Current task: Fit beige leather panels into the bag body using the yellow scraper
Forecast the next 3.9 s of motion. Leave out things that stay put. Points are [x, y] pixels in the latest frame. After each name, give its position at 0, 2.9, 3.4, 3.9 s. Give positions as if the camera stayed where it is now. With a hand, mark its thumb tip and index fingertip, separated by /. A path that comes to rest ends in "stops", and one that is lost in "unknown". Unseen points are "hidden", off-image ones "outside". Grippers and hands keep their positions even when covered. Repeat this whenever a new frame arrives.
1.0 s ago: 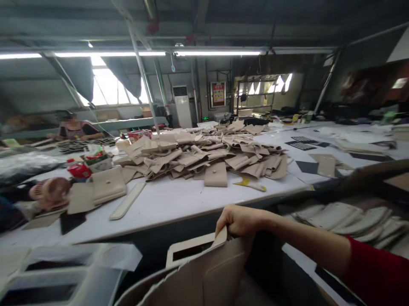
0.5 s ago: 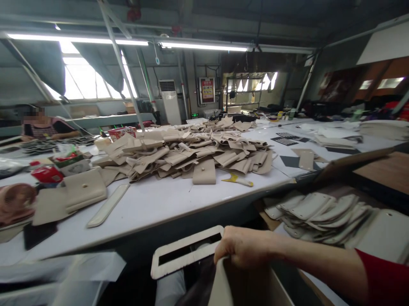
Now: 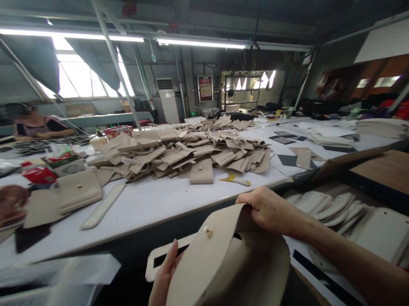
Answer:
beige leather bag body: [227, 259] [194, 266] [185, 247] [184, 247]
beige slotted frame panel: [167, 256] [189, 245] [183, 243] [181, 245]
left hand: [184, 246]/[202, 251] [155, 252]/[162, 256] [152, 258]/[150, 272] [140, 287]/[149, 276]
right hand: [255, 211]/[244, 217] [211, 233]/[212, 237] [218, 226]/[212, 233] [215, 230]/[220, 244]

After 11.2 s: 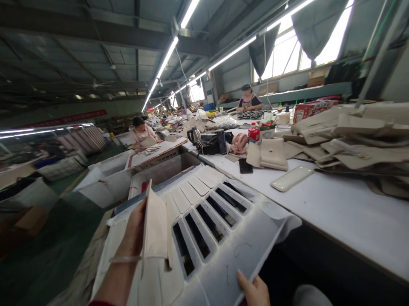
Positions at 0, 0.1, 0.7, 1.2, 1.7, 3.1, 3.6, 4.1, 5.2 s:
beige leather insert with rounded base: [156, 228] [168, 249] [395, 281] hidden outside outside outside outside outside
plastic-covered board with panels: [195, 238] [197, 240] [220, 217] stops
left hand: [152, 198]/[158, 199] [167, 206]/[172, 207] [375, 288]/[354, 244] outside outside outside unknown
right hand: [240, 269]/[237, 275] [247, 274]/[245, 285] outside unknown

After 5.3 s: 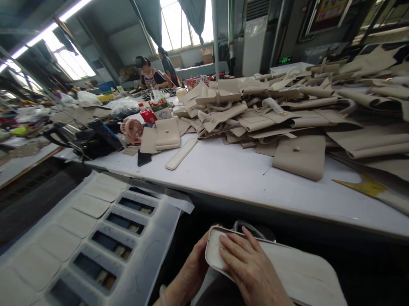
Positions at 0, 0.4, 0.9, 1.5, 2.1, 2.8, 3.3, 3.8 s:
beige leather bag body: [272, 274] [271, 271] [271, 274] [274, 279] [277, 281] [276, 281] [276, 277] [276, 274]
left hand: [206, 237]/[218, 229] [211, 236]/[223, 230] [213, 238]/[225, 232] [212, 245]/[217, 250] [208, 243]/[202, 263] [208, 240]/[213, 241] [206, 239]/[221, 240] [211, 241]/[219, 236]

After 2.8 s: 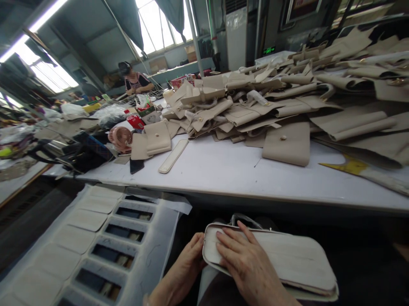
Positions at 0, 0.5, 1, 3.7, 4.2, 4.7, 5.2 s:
beige leather bag body: [268, 268] [269, 264] [269, 261] [273, 251] [258, 248] [258, 246] [252, 247]
beige leather insert with rounded base: [270, 259] [270, 258] [271, 256] [273, 253] [258, 249] [258, 247] [251, 249]
left hand: [204, 238]/[209, 237] [203, 237]/[218, 236] [207, 238]/[216, 232] outside/[335, 275] outside/[333, 283] outside/[331, 273] [300, 259]/[328, 245]
right hand: [222, 256]/[213, 250] [224, 254]/[213, 248] [226, 252]/[213, 248] [365, 278]/[346, 273] unknown

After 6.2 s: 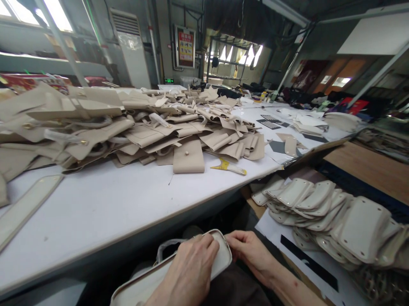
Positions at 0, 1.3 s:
left hand: [205, 259]/[218, 257] [217, 268]/[223, 260]
right hand: [225, 237]/[226, 249] [225, 241]/[229, 259]

